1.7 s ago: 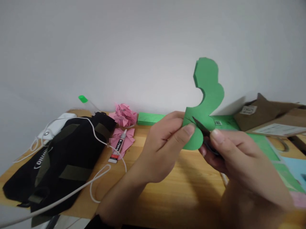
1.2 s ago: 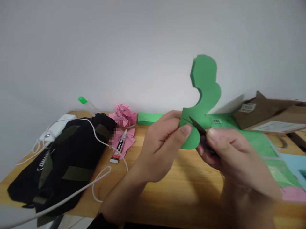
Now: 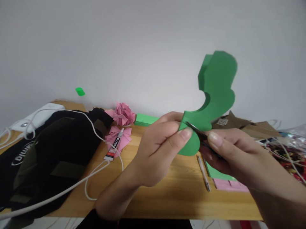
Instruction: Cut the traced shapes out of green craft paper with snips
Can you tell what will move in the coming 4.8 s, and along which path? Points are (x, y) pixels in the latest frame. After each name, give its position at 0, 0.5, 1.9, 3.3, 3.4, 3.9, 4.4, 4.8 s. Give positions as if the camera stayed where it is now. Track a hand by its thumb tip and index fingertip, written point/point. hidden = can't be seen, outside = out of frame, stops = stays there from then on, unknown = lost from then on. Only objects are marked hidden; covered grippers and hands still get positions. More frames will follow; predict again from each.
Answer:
blue-handled thread snips: (205, 138) (204, 137) (203, 136) (203, 137) (203, 137) (206, 139) (206, 139) (193, 164)
wavy green paper cutout: (219, 99) (218, 101) (215, 101) (217, 106) (218, 106) (221, 109) (221, 109) (196, 145)
left hand: (192, 129)/(185, 156) (191, 129)/(185, 155) (193, 128)/(183, 154) (198, 129)/(177, 149) (197, 129)/(176, 149) (200, 131)/(177, 150) (200, 131)/(180, 152) (189, 157)/(183, 170)
right hand: (205, 133)/(220, 162) (203, 133)/(224, 162) (203, 130)/(220, 158) (203, 132)/(224, 159) (203, 133)/(224, 160) (206, 135)/(222, 162) (207, 135)/(224, 162) (192, 159)/(204, 179)

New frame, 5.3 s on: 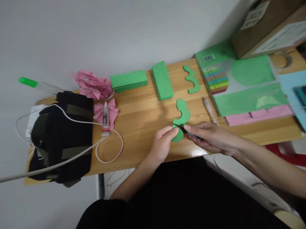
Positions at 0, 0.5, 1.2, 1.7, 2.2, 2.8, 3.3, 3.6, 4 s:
blue-handled thread snips: (189, 133) (185, 136) (187, 142) (187, 142) (187, 142) (184, 138) (202, 118) (187, 120) (189, 122)
wavy green paper cutout: (185, 114) (185, 118) (188, 120) (195, 120) (194, 117) (190, 115) (174, 116) (169, 122) (167, 126)
small rounded green paper scrap: hidden hidden hidden hidden hidden hidden hidden (166, 133) (153, 144)
left hand: (180, 127)/(177, 138) (177, 130)/(178, 139) (174, 135)/(182, 145) (177, 135)/(177, 148) (178, 136)/(174, 149) (178, 133)/(178, 144) (171, 126)/(178, 131) (167, 124)/(170, 129) (156, 138)/(160, 148)
right hand: (178, 125)/(197, 139) (177, 127)/(186, 143) (188, 139)/(187, 154) (191, 138)/(194, 154) (191, 138)/(197, 154) (187, 135)/(192, 150) (202, 115)/(195, 127) (179, 126)/(180, 125) (186, 126)/(187, 123)

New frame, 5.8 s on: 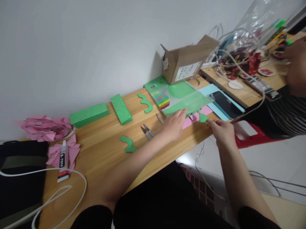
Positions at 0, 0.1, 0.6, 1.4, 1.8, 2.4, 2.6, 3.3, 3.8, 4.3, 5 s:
wavy green paper cutout: (130, 145) (130, 145) (130, 145) (130, 148) (131, 150) (131, 151) (131, 150) (131, 152) (131, 151) (140, 172) (122, 197)
left hand: (179, 123)/(187, 110) (179, 122)/(188, 108) (181, 122)/(187, 106) (124, 143)/(123, 136) (128, 147)/(125, 136) (128, 148)/(125, 137) (122, 146)/(124, 144) (132, 153)/(130, 150) (132, 155)/(132, 148) (135, 177)/(140, 170) (133, 178)/(138, 174)
right hand: (206, 118)/(208, 117) (204, 115)/(205, 114) (197, 105)/(199, 104) (140, 150)/(139, 145) (142, 153)/(140, 147) (141, 154)/(140, 151) (141, 154)/(140, 151) (136, 155)/(139, 153) (138, 156)/(143, 161) (149, 181)/(163, 190) (136, 196)/(151, 195)

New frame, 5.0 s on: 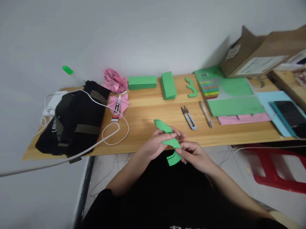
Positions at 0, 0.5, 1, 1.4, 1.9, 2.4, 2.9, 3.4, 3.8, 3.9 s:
wavy green paper cutout: (170, 141) (166, 119) (166, 124) (190, 100) (192, 87) (191, 87) (191, 88) (189, 89) (188, 87) (191, 88)
left hand: (179, 134)/(179, 136) (178, 117)/(176, 121) (176, 119)/(179, 124) (176, 114)/(175, 108) (168, 110)/(170, 113) stops
right hand: (175, 149)/(181, 159) (168, 125)/(165, 123) (167, 125)/(162, 121) (183, 106)/(182, 107) (191, 91)/(194, 90) (192, 91)/(195, 88) (190, 91)/(193, 89) (188, 92)/(191, 89) (186, 87)/(188, 84) (186, 87)/(187, 86)

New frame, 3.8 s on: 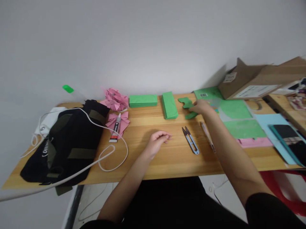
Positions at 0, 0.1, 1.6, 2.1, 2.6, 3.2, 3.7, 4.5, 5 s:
wavy green paper cutout: (188, 106) (191, 108) (168, 144) (170, 139) (174, 149) (174, 155) (175, 145) (187, 162) (198, 165)
left hand: (169, 136)/(171, 136) (169, 135)/(170, 136) (167, 135)/(171, 135) (167, 142)/(168, 137) (170, 147)/(169, 145) (173, 151)/(170, 149) (171, 143)/(171, 142) (175, 142)/(175, 140) (184, 145)/(184, 142)
right hand: (186, 106)/(188, 103) (186, 108)/(187, 106) (171, 140)/(170, 153) (171, 138)/(172, 151) (181, 144)/(173, 138) (180, 158)/(179, 155) (171, 150)/(177, 153) (195, 163)/(181, 164) (201, 153)/(193, 168)

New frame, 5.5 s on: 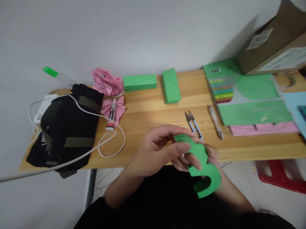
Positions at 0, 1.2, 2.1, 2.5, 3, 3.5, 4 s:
wavy green paper cutout: (202, 165) (202, 165) (175, 132) (169, 126) (169, 124) stops
left hand: (192, 145)/(198, 136) (179, 163)/(196, 145) (158, 123)/(161, 118) (154, 119)/(154, 115) (154, 119)/(154, 114) (153, 120)/(153, 114) (153, 121)/(154, 115)
right hand: (206, 146)/(196, 167) (191, 141)/(176, 166) (190, 118)/(176, 133) (183, 127)/(178, 140) (182, 127)/(177, 125) (182, 127)/(182, 117) (185, 126)/(181, 116)

